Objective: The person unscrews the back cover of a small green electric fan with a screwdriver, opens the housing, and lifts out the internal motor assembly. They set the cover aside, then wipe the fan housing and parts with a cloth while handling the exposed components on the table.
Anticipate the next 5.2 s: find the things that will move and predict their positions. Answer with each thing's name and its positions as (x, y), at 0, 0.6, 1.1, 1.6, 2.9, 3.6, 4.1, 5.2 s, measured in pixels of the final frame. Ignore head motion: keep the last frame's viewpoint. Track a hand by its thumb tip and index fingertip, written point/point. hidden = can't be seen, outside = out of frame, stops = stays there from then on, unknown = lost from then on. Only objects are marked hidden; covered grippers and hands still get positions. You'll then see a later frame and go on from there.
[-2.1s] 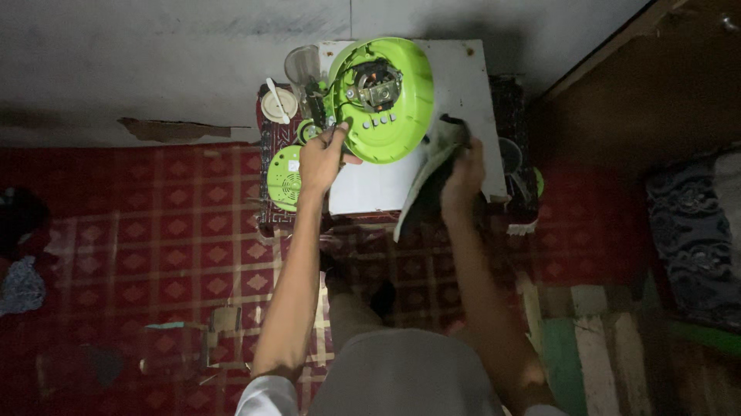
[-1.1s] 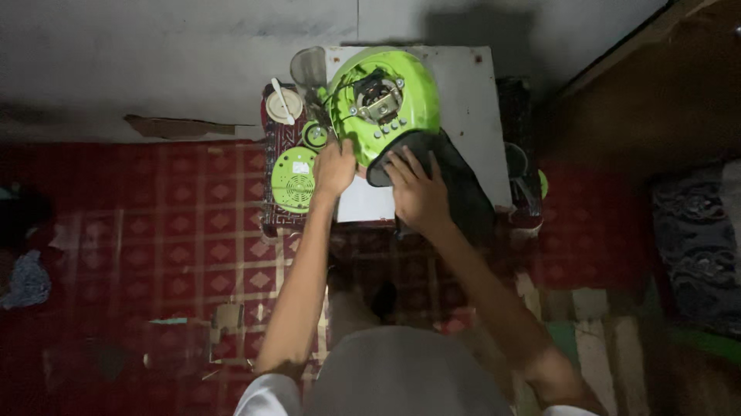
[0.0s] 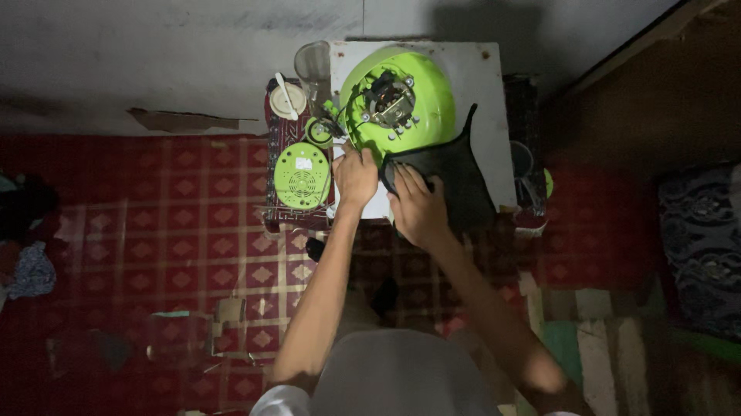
black and gray-green cloth: (449, 179) (445, 180) (452, 178) (450, 180) (452, 182) (450, 188) (463, 201) (459, 182)
left hand: (367, 144)/(350, 143) (370, 148)/(354, 143) (371, 145)/(355, 141) (373, 144)/(359, 142) (373, 143)/(368, 141) (365, 143)/(359, 140) (375, 143)/(365, 139) (348, 108)/(342, 53)
right hand: (390, 197)/(396, 171) (373, 191)/(395, 146) (374, 186)/(392, 133) (380, 186)/(398, 141) (390, 180)/(399, 148) (401, 203)/(400, 175) (440, 208)/(439, 185) (488, 160)/(470, 154)

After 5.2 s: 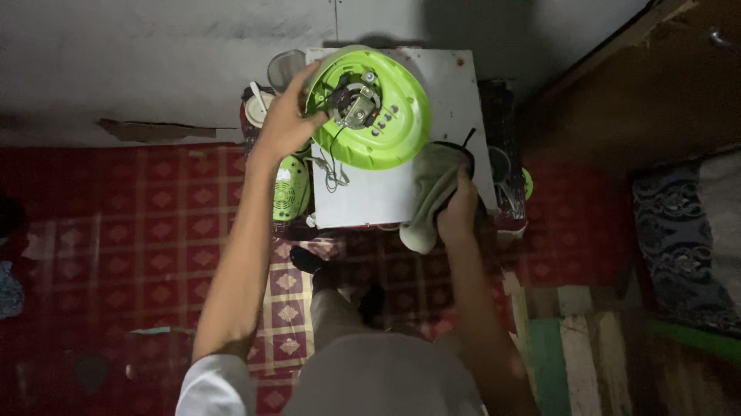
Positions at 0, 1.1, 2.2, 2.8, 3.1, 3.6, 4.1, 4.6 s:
green housing with motor: (368, 107) (358, 115) (362, 117) (362, 117) (366, 114) (366, 113) (374, 125) (358, 126)
black and gray-green cloth: (438, 191) (453, 181) (439, 191) (433, 174) (432, 174) (433, 174) (434, 185) (434, 188)
left hand: (321, 120)/(313, 66) (321, 154)/(294, 120) (326, 157)/(301, 129) (327, 156)/(299, 127) (334, 153)/(303, 120) (338, 154)/(305, 123) (339, 157)/(300, 123) (319, 163)/(295, 125)
right hand: (465, 168)/(448, 162) (475, 152)/(465, 147) (448, 171)/(454, 163) (412, 148)/(406, 145) (375, 167)/(374, 144) (369, 161)/(374, 138) (401, 198)/(391, 173) (456, 159)/(460, 150)

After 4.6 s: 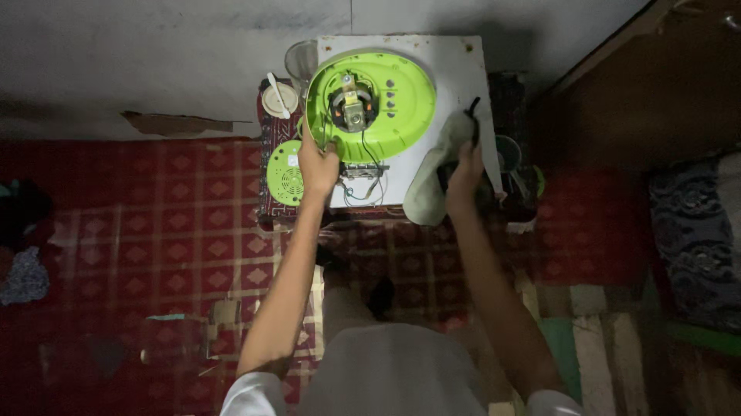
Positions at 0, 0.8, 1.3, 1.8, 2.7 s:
wired push-button switch block: (364, 170) (361, 167) (309, 150) (310, 156) hidden
left hand: (332, 143)/(310, 105) (368, 173)/(321, 148) (311, 165)/(289, 123) (328, 177)/(290, 154) (333, 129)/(306, 86)
right hand: (466, 141)/(470, 134) (421, 135)/(423, 122) (421, 136)/(421, 125) (420, 134)/(420, 126) (420, 137)/(417, 131)

